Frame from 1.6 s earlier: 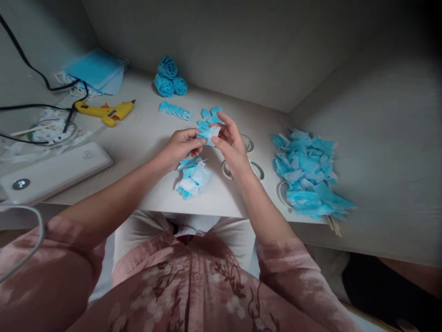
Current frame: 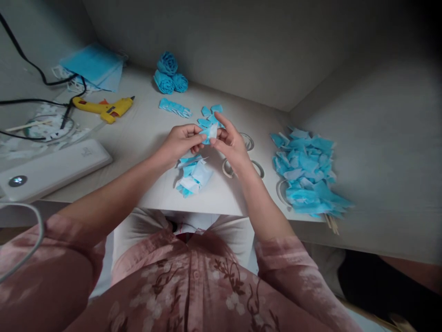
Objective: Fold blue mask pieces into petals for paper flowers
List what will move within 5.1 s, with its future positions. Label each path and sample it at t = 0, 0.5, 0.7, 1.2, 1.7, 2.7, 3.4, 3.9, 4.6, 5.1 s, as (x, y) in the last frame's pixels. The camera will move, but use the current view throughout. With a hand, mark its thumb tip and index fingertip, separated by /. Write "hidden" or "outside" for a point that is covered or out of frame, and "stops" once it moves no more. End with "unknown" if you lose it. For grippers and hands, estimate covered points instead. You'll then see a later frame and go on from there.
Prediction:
left hand: (211, 137)/(204, 139) (213, 138)/(204, 142) (211, 139)/(203, 141) (212, 134)/(202, 142) (211, 141)/(202, 143) (212, 137)/(203, 140) (210, 144)/(202, 145) (211, 145)/(200, 146) (210, 148)/(197, 150) (216, 147)/(212, 140)
right hand: (209, 138)/(211, 113) (209, 136)/(211, 115) (210, 135)/(210, 115) (210, 134)/(212, 114) (211, 132)/(212, 114) (212, 134)/(210, 119) (208, 135)/(205, 135) (211, 137)/(205, 124) (210, 141)/(207, 135) (221, 127)/(220, 130)

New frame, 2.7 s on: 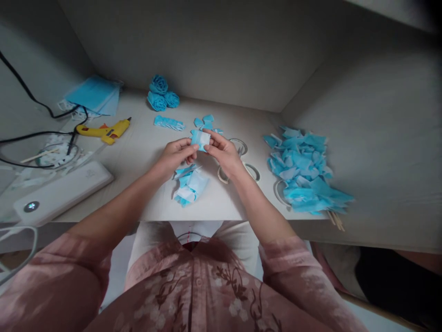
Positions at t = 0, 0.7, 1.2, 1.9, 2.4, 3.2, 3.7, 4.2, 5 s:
small blue and white mask piece: (200, 139) (199, 150) (201, 149) (202, 151) (207, 149) (199, 155) (199, 155) (200, 150) (206, 146)
left hand: (201, 147)/(195, 151) (201, 154)/(194, 156) (203, 155)/(193, 157) (202, 158)/(190, 161) (207, 156)/(203, 150) (200, 148)/(198, 152) (202, 149)/(197, 153) (202, 146)/(197, 151) (200, 149)/(199, 147)
right hand: (202, 145)/(200, 130) (198, 146)/(196, 146) (201, 148)/(195, 136) (201, 151)/(198, 146) (210, 138)/(211, 140) (207, 150)/(201, 150) (206, 149)/(200, 149) (203, 145)/(201, 145) (207, 144)/(209, 145)

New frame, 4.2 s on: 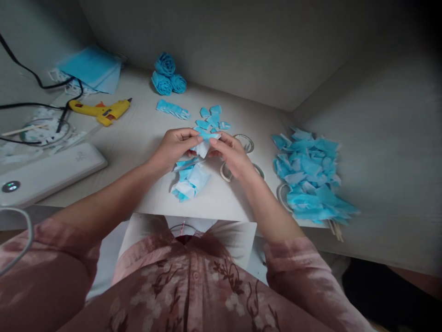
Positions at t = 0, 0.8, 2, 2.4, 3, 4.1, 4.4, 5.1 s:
small blue and white mask piece: (205, 142) (212, 139) (210, 140) (212, 141) (211, 142) (206, 142) (207, 141) (199, 134)
left hand: (208, 138)/(201, 143) (205, 142)/(204, 140) (199, 141)/(203, 140) (204, 142)/(205, 145) (205, 144)/(203, 142) (207, 144)/(206, 126) (203, 133)/(205, 125) (201, 135)/(194, 139)
right hand: (210, 137)/(206, 138) (214, 136)/(215, 138) (212, 137)/(215, 138) (211, 138)/(214, 140) (209, 139)/(212, 142) (205, 142)/(208, 145) (206, 145)/(211, 146) (208, 145)/(203, 131)

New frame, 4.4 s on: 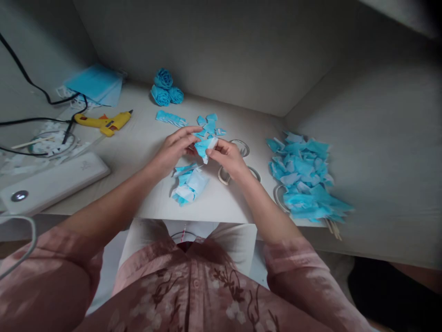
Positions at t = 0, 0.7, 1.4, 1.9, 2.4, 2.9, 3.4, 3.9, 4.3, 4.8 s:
small blue and white mask piece: (205, 147) (197, 140) (200, 140) (204, 143) (201, 142) (204, 152) (202, 149) (204, 148) (202, 146) (204, 144)
left hand: (201, 139)/(203, 132) (199, 142)/(193, 145) (207, 145)/(195, 148) (210, 150)/(200, 151) (202, 149)/(196, 151) (205, 157)/(197, 157) (206, 152)/(199, 152) stops
right hand: (204, 150)/(208, 152) (206, 151)/(201, 138) (203, 148)/(205, 140) (204, 148)/(203, 142) (211, 142)/(203, 141) (205, 146)/(207, 148) (211, 147)/(199, 147) (213, 146)/(199, 146) (217, 139)/(206, 132) (205, 144)/(210, 150)

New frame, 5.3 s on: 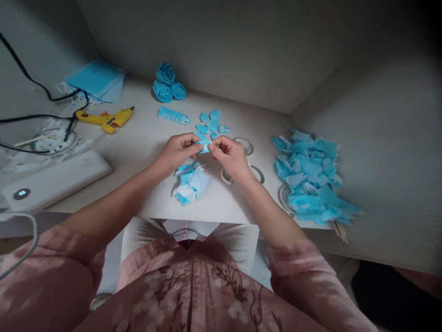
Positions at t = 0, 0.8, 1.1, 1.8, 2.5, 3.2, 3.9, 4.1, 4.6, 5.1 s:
left hand: (208, 147)/(202, 147) (206, 133)/(200, 147) (206, 139)/(201, 146) (208, 145)/(198, 148) (208, 145)/(205, 145) (207, 148)/(203, 151) (205, 142)/(201, 146) (206, 143)/(201, 146) (207, 142)/(206, 143) (209, 146)/(203, 146)
right hand: (206, 144)/(212, 150) (208, 140)/(214, 147) (208, 141)/(214, 147) (214, 136)/(213, 141) (214, 139)/(212, 126) (209, 146)/(207, 144) (211, 140)/(206, 129) (206, 145)/(205, 130) (213, 141)/(209, 128) (209, 143)/(207, 129)

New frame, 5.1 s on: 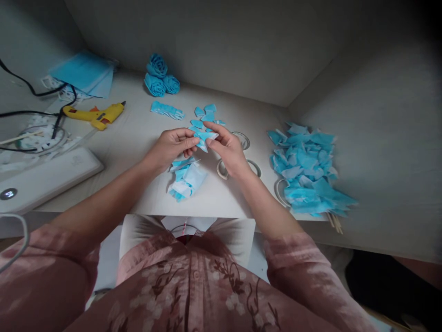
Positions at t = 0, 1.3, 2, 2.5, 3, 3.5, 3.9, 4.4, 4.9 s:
small blue and white mask piece: (204, 138) (200, 134) (202, 124) (199, 122) (202, 128) (203, 129) (203, 137) (201, 131) (200, 131)
left hand: (203, 141)/(197, 142) (191, 126)/(193, 123) (204, 129)/(196, 130) (199, 128)/(191, 131) (201, 133)/(191, 137) (205, 134)/(196, 139) (205, 136)/(197, 140) (203, 130)/(196, 135) (205, 131)/(197, 133)
right hand: (203, 138)/(201, 124) (198, 134)/(203, 107) (197, 128)/(201, 96) (202, 132)/(202, 110) (201, 134)/(201, 114) (201, 132)/(200, 117) (203, 130)/(202, 132) (210, 130)/(196, 128) (209, 132)/(194, 130)

